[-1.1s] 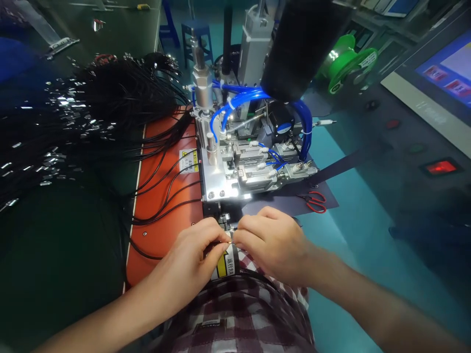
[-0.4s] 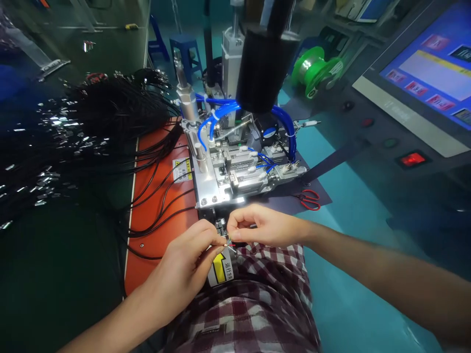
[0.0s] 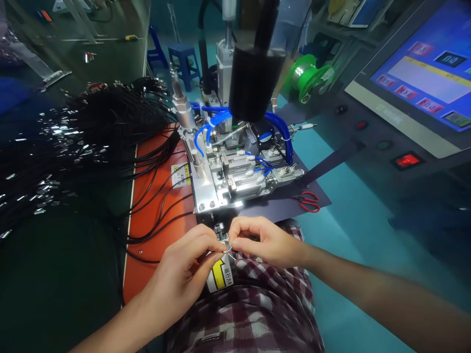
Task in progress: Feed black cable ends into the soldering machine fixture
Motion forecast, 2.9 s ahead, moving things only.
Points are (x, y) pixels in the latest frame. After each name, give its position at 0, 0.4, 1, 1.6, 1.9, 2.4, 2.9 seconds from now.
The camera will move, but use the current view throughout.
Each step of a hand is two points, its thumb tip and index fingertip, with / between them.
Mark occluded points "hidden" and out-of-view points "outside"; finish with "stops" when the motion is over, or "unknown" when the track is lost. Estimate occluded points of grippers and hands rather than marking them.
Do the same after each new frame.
left hand: (217, 252)/(225, 257) (212, 258)/(227, 251) (213, 258)/(221, 263) (211, 255)/(227, 259) (212, 249)/(222, 253) (212, 250)/(224, 245) (199, 262)/(229, 260)
right hand: (231, 244)/(236, 249) (236, 245)/(239, 254) (238, 251)/(232, 259) (233, 242)/(235, 248) (234, 239)/(235, 246) (227, 238)/(231, 246) (235, 244)/(235, 254)

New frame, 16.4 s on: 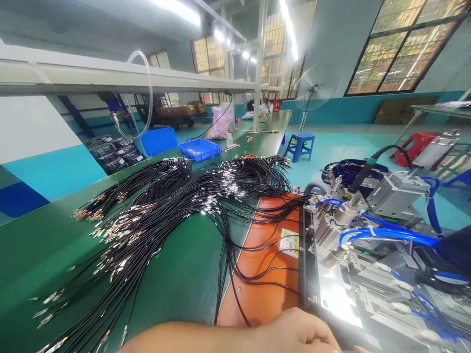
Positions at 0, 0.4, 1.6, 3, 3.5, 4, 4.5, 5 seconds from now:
black cable with stripped wire ends: hidden (347, 352) outside outside outside outside outside outside

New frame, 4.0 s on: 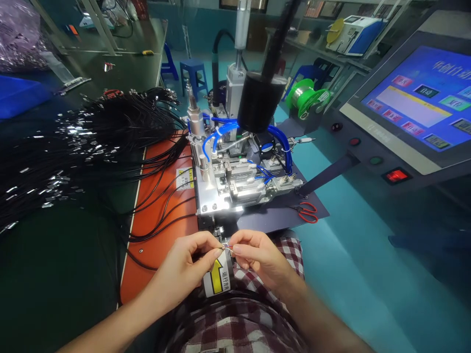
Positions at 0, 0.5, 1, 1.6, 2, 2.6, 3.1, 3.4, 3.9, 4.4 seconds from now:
left hand: (224, 250)/(224, 260) (223, 245)/(222, 254) (225, 245)/(224, 246) (221, 240)/(215, 247) (225, 242)/(217, 252) (221, 243)/(215, 254) (224, 245)/(216, 254) (225, 243)/(215, 254) (226, 248)/(223, 254) (229, 246)/(226, 252)
right hand: (232, 248)/(231, 248) (225, 243)/(226, 248) (220, 248)/(223, 256) (213, 251)/(214, 260) (224, 243)/(225, 251) (225, 244)/(227, 253) (222, 242)/(224, 250) (228, 235)/(225, 245) (225, 242)/(229, 251) (227, 240)/(231, 252)

